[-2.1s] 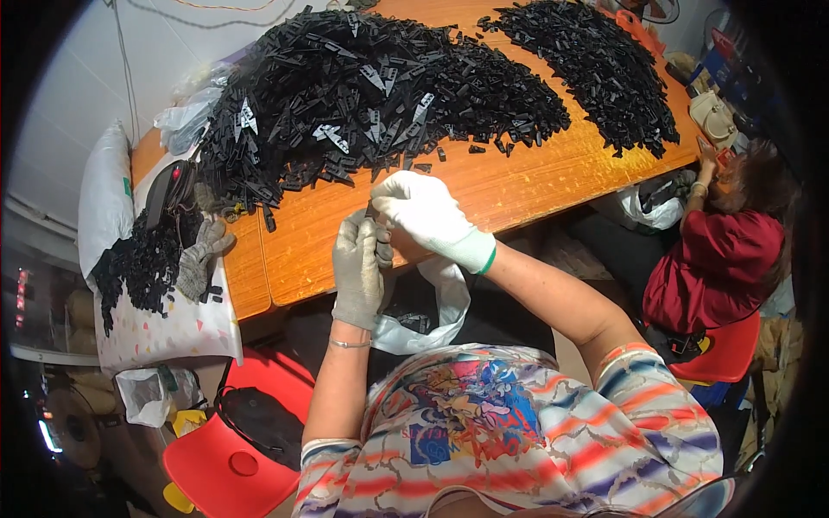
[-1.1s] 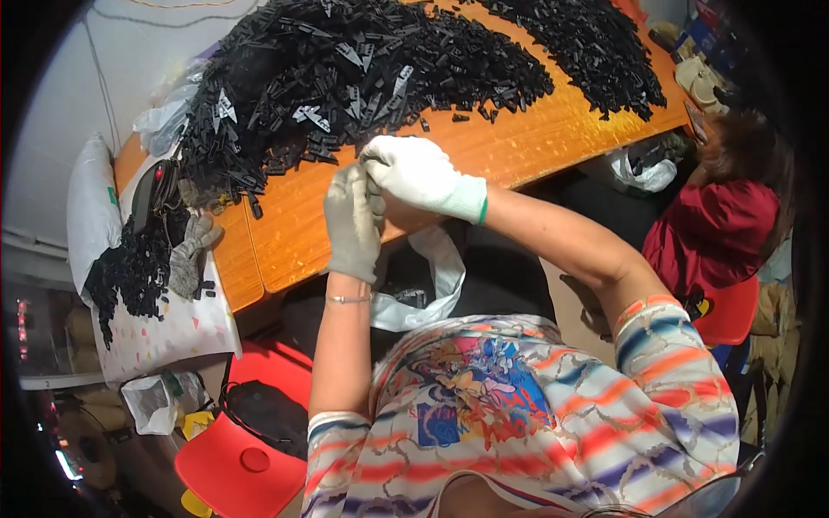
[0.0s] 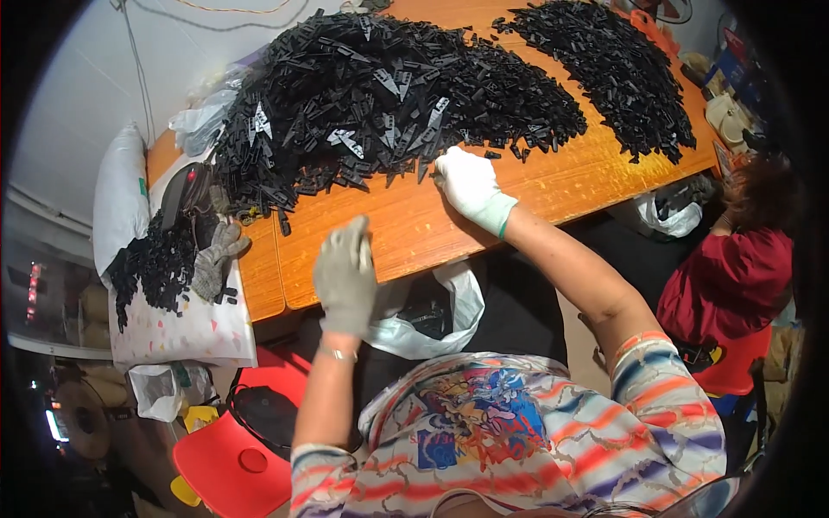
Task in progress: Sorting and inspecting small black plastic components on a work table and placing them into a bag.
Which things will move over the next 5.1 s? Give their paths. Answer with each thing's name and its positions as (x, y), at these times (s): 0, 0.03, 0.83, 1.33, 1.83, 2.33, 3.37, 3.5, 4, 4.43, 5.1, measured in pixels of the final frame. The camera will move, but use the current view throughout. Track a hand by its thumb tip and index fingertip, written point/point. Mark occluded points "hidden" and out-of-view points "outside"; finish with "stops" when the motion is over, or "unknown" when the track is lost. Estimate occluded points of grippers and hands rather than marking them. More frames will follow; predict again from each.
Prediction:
black plastic clip part: hidden hidden (367, 230) (375, 221) (371, 218) (378, 219) hidden hidden (405, 238) (408, 283) hidden
left hand: (365, 244)/(365, 226) (358, 229)/(357, 210) (347, 206)/(372, 198) (364, 224)/(383, 222) (365, 226)/(378, 225) (371, 226)/(385, 228) (389, 211)/(400, 224) (388, 200)/(400, 218) (395, 236)/(406, 239) (399, 295)/(398, 281) (384, 186)/(376, 184)
right hand: (436, 179)/(443, 170) (434, 180)/(443, 172) (403, 208)/(401, 206) (388, 206)/(385, 196) (386, 225)/(384, 212) (388, 218)/(386, 205) (401, 222)/(408, 216) (403, 210)/(411, 205) (413, 219)/(411, 225) (415, 223)/(422, 224) (456, 180)/(455, 176)

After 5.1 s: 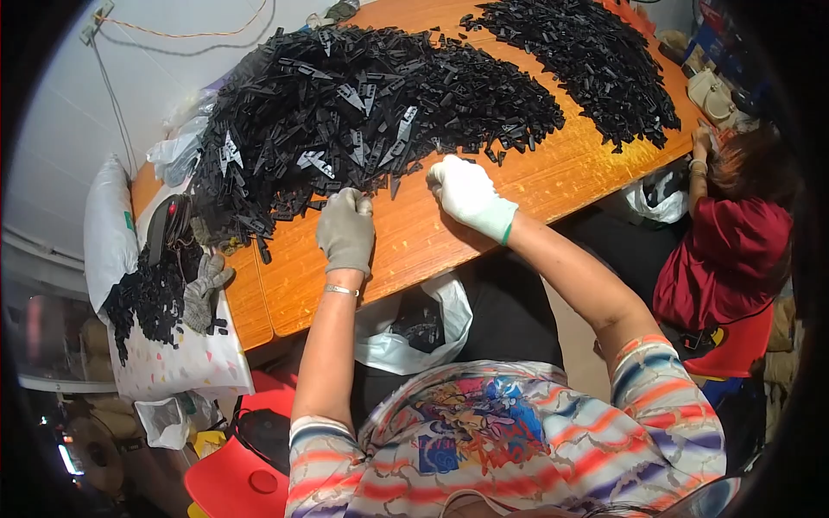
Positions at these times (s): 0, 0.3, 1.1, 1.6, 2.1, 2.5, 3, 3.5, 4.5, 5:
black plastic clip part: hidden hidden hidden hidden (350, 230) (352, 237) (353, 238) (363, 238) (379, 246) hidden
left hand: (365, 201)/(357, 199) (344, 208)/(339, 196) (349, 224)/(343, 218) (347, 227)/(335, 222) (351, 235)/(340, 223) (344, 243)/(356, 230) (348, 246)/(363, 237) (359, 247)/(370, 240) (373, 254)/(386, 257) (378, 326)/(374, 305)
right hand: (438, 189)/(437, 185) (443, 205)/(442, 201) (416, 248)/(420, 250) (416, 245)/(417, 243) (407, 247)/(404, 240) (376, 228)/(367, 216) (371, 233)/(364, 212) (372, 248)/(372, 234) (393, 236)/(383, 228) (380, 241)/(384, 234)

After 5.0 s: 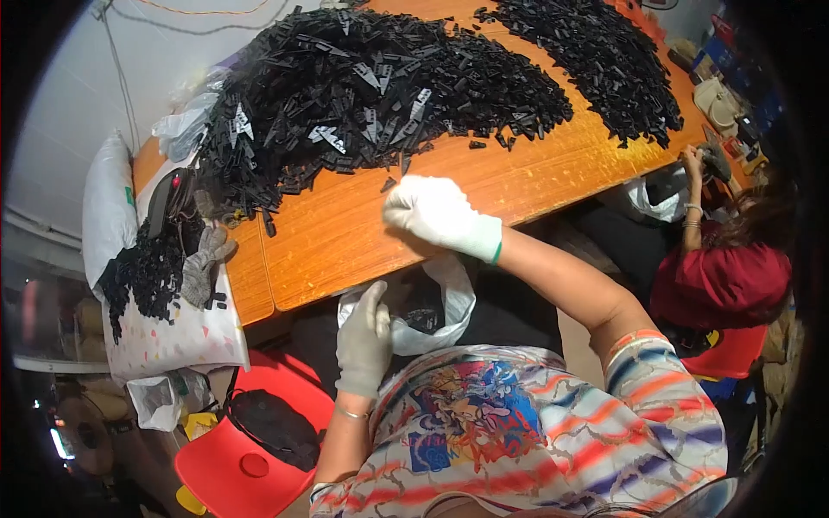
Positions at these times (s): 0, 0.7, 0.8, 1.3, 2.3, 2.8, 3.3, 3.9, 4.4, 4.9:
left hand: (383, 303)/(380, 282) (340, 177)/(339, 155) (340, 180)/(338, 160) (351, 203)/(348, 188) (361, 222)/(374, 210) (364, 226)/(367, 217) (365, 226)/(373, 216) (366, 226)/(372, 213) (370, 224)/(374, 209) (372, 229)/(376, 222)
right hand: (389, 218)/(393, 212) (404, 203)/(408, 202) (405, 206)/(409, 203) (405, 206)/(402, 198) (386, 206)/(385, 212) (383, 239)/(385, 229) (385, 218)/(378, 205) (380, 212)/(377, 198) (383, 207)/(378, 195) (384, 229)/(389, 221)

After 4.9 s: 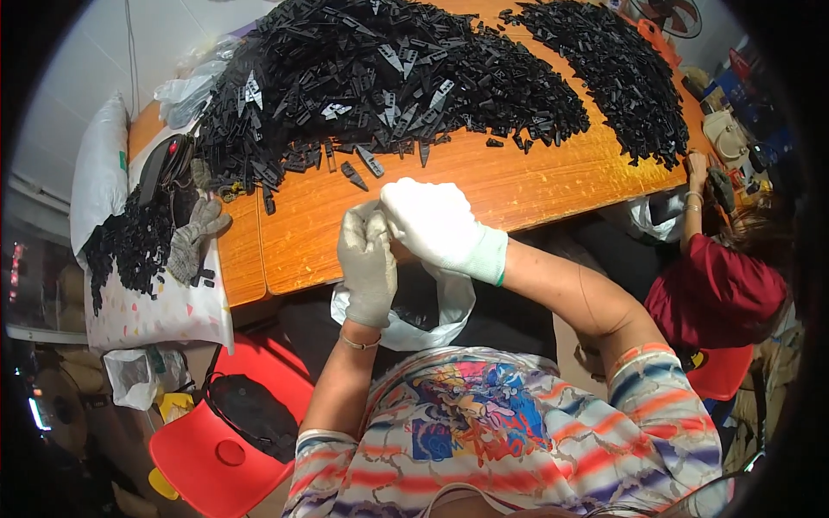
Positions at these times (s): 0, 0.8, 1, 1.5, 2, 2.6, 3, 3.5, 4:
black plastic clip part: (388, 197) (397, 200) (399, 200) (404, 258) hidden hidden hidden hidden hidden
black tapered plastic part: (354, 175) (354, 175) (354, 175) (354, 175) (354, 175) (337, 181) (357, 209) (363, 202) hidden
left hand: (379, 213)/(384, 206) (398, 189)/(411, 193) (393, 209)/(403, 212) (398, 259)/(412, 270) (356, 244)/(360, 224) (344, 180)/(345, 172) (348, 203)/(364, 195) (357, 209)/(367, 216) (366, 216)/(375, 215)
right hand: (392, 214)/(398, 205) (418, 187)/(422, 184) (418, 190)/(415, 186) (405, 243)/(412, 246) (445, 139)/(444, 137) (445, 171)/(445, 168) (395, 192)/(395, 194) (375, 191)/(369, 184) (378, 214)/(384, 206)

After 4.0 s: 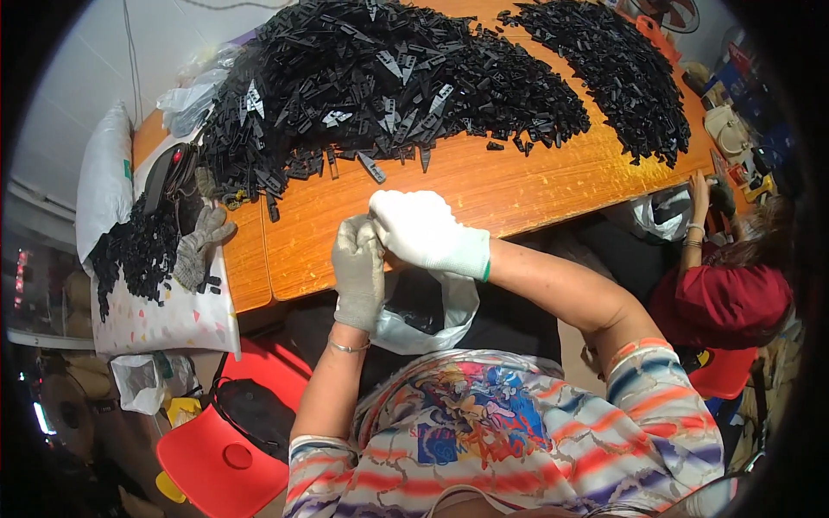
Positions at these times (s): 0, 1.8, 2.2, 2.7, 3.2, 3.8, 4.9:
glossy black tapered plastic part: (370, 166) hidden hidden (376, 193) (370, 215) (376, 209) hidden
left hand: (369, 222)/(377, 221) (372, 172)/(365, 157) (365, 199)/(367, 188) (376, 201)/(361, 190) (357, 198)/(372, 191) (370, 213)/(375, 220) (382, 219)/(393, 232)
right hand: (380, 221)/(386, 212) (406, 155)/(410, 154) (428, 168)/(428, 163) (404, 195)/(416, 194) (419, 194)/(408, 193) (393, 189)/(394, 188) (396, 229)/(401, 222)

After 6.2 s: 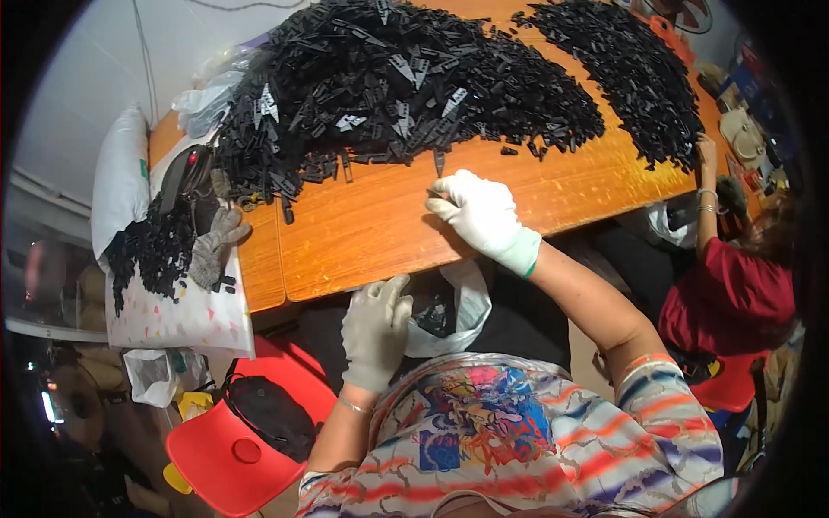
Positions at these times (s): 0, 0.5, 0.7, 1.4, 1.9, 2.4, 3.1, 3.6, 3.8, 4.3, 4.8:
black plastic clip part: hidden hidden hidden (380, 207) (381, 205) (382, 209) (393, 224) (400, 233) (411, 252) hidden hidden
black tapered plastic part: hidden hidden hidden (335, 200) (335, 200) (335, 200) (335, 200) (335, 200) (335, 200) (335, 200) (357, 214)
left hand: (403, 298)/(399, 275) (342, 172)/(350, 165) (358, 187)/(360, 181) (371, 214)/(387, 201) (379, 216)/(384, 203) (380, 220)/(388, 207) (396, 220)/(407, 224) (397, 246)/(405, 249) (410, 256)/(419, 258) (381, 264)/(374, 243) (348, 208)/(341, 212)
right hand: (434, 206)/(441, 201) (439, 205)/(447, 203) (439, 211)/(445, 206) (394, 199)/(389, 186) (395, 213)/(389, 200) (394, 206)/(392, 188) (409, 232)/(415, 221) (417, 222)/(410, 230) (408, 241)/(405, 246) (415, 164)/(419, 152) (421, 187)/(423, 183)

